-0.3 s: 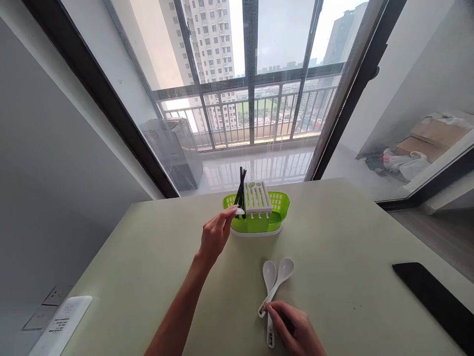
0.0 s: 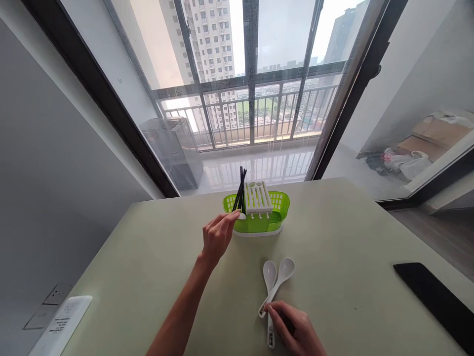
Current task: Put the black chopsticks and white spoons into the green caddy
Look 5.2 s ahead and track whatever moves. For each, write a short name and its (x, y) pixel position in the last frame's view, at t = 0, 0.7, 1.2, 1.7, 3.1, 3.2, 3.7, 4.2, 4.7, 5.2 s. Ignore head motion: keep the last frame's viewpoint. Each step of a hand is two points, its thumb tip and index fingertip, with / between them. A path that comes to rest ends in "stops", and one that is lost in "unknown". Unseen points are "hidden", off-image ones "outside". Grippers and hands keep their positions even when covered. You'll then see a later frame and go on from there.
white spoon: (279, 281) (279, 281) (279, 281) (280, 280) (223, 201) (225, 203) (228, 212) stops
left hand: (236, 220)/(240, 215) (253, 247)/(257, 241) (286, 263)/(282, 256) (291, 261)/(289, 260) (216, 199)/(217, 197) (218, 203)/(220, 201) (222, 213)/(225, 210) (216, 218)/(210, 212) (266, 260)/(263, 253) (268, 262)/(268, 264)

